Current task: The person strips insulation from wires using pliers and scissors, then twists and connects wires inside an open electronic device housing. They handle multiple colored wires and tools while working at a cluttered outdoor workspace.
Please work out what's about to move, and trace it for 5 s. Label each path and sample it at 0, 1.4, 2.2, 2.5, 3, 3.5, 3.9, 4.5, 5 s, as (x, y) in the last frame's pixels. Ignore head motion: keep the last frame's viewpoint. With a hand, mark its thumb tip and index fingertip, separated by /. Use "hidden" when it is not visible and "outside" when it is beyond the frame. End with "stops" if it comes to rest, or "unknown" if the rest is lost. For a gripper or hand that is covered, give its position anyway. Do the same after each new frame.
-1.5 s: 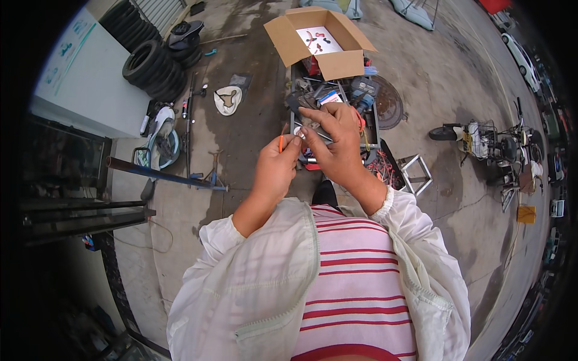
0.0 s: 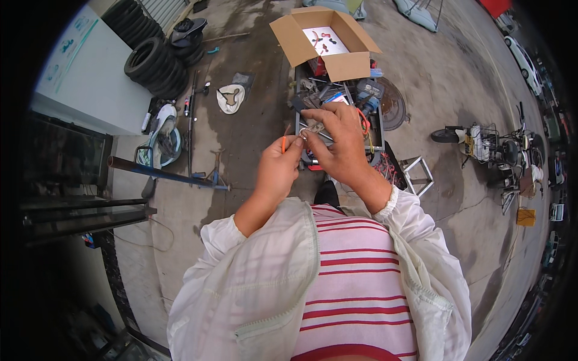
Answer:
short orange wire insulation: (284, 144) (283, 144) (292, 149) (302, 157) (290, 153) (284, 140) (291, 146) (292, 145) (272, 110)
bare copper wire strands: (302, 133) (304, 136) hidden hidden (308, 147) (306, 131) (305, 139) (310, 143) (366, 98)
left hand: (299, 137)/(305, 143) (299, 137)/(307, 142) (304, 141)/(308, 146) (322, 158)/(326, 169) (304, 151)/(310, 160) (300, 136)/(309, 141) (307, 143)/(312, 151) (306, 146)/(306, 157) (270, 94)/(290, 101)
right hand: (308, 136)/(308, 119) (311, 139)/(312, 131) (306, 142)/(307, 138) (314, 141)/(312, 141) (369, 88)/(368, 88) (315, 128)/(317, 126) (314, 147)/(309, 135) (320, 144)/(319, 139) (377, 104)/(375, 106)

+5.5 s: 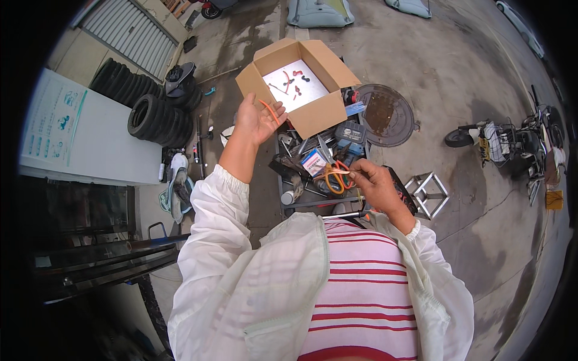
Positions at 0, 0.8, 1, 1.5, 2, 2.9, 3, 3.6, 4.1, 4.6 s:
short orange wire insulation: (271, 111) (312, 86) stops
bare copper wire strands: (340, 171) (327, 153) (328, 144) (323, 138) (326, 140) (330, 163) (333, 165) (332, 169) (336, 158) (336, 158)
left hand: (254, 93)/(271, 102) (317, 158)/(321, 153) (316, 152)/(318, 148) (313, 143)/(315, 139) (318, 146)/(319, 144) (323, 165)/(328, 174) (325, 166)/(330, 175) (329, 170)/(331, 179) (335, 162)/(340, 166) (336, 164)/(342, 173)
right hand: (352, 173)/(354, 173) (330, 150)/(331, 158) (333, 150)/(330, 146) (329, 136)/(332, 145) (330, 144)/(332, 145) (346, 163)/(340, 150) (349, 166)/(340, 156) (341, 165)/(333, 164) (336, 147)/(338, 153) (335, 143)/(334, 149)

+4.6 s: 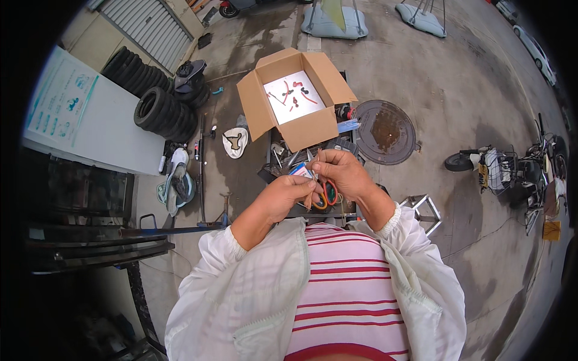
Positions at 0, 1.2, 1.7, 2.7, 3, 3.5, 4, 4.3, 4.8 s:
left hand: (313, 183)/(319, 191) (311, 191)/(316, 196) (313, 194)/(316, 198) (330, 195)/(331, 198) (347, 202)/(346, 199) (365, 181)/(359, 179) stops
right hand: (313, 162)/(312, 168) (307, 166)/(310, 172) (314, 168)/(318, 174) (351, 258)/(345, 261) (350, 260)/(345, 264) (374, 254)/(373, 257) (364, 227)/(367, 228) (362, 223)/(361, 221) (370, 235)/(371, 239)

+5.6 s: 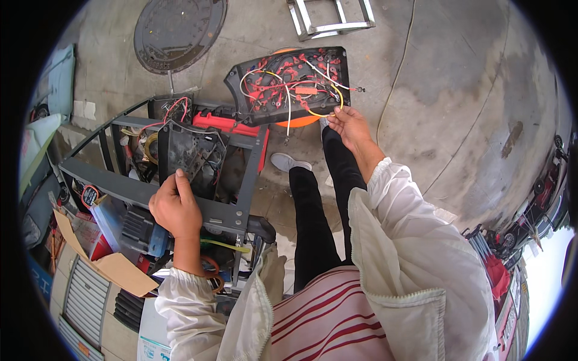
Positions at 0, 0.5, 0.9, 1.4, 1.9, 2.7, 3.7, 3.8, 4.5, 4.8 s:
yellow wire with red terminal: (340, 103) (321, 110) (321, 110) (320, 111) (334, 135) (327, 92) hidden hidden hidden hidden
right hand: (336, 107)/(334, 109) (317, 115)/(317, 117) (318, 115)/(316, 116) (316, 116)/(314, 117) (333, 133)/(329, 134) (336, 97)/(336, 92) (305, 86)/(307, 80) (304, 86)/(307, 82) (302, 90)/(302, 86) (298, 105)/(280, 96)

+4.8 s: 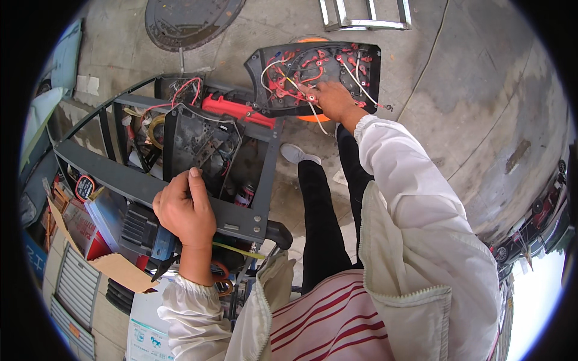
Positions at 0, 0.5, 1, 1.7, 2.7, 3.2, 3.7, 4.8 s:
white wire with ring terminal: (311, 106) (311, 106) (315, 104) (319, 66) (324, 70) stops
yellow wire with red terminal: hidden hidden (338, 115) (319, 81) stops
right hand: (321, 100)/(303, 88) (335, 79)/(338, 75) (311, 126)/(323, 132) (344, 67)/(347, 62) (354, 89)/(354, 88) (285, 77)/(280, 69) (320, 60)/(322, 55) (314, 117)/(313, 112)

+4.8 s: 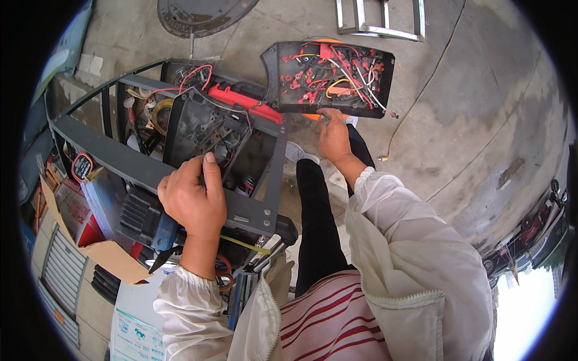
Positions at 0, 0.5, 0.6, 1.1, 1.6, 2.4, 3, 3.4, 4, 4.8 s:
black cable with ring terminals: (320, 106) (355, 104) (348, 105) (331, 110) (321, 110) outside outside outside outside outside
left hand: (211, 156)/(207, 163) (211, 155)/(207, 160) (210, 156)/(207, 160) (210, 155)/(207, 161) (210, 152)/(207, 161) outside outside outside (147, 353)/(144, 341) (162, 338)/(160, 332)
right hand: (324, 117)/(323, 111) (380, 111)/(373, 106) (375, 112)/(367, 107) (352, 123)/(346, 120) (348, 128)/(341, 121) (352, 353)/(334, 356) outside outside outside outside

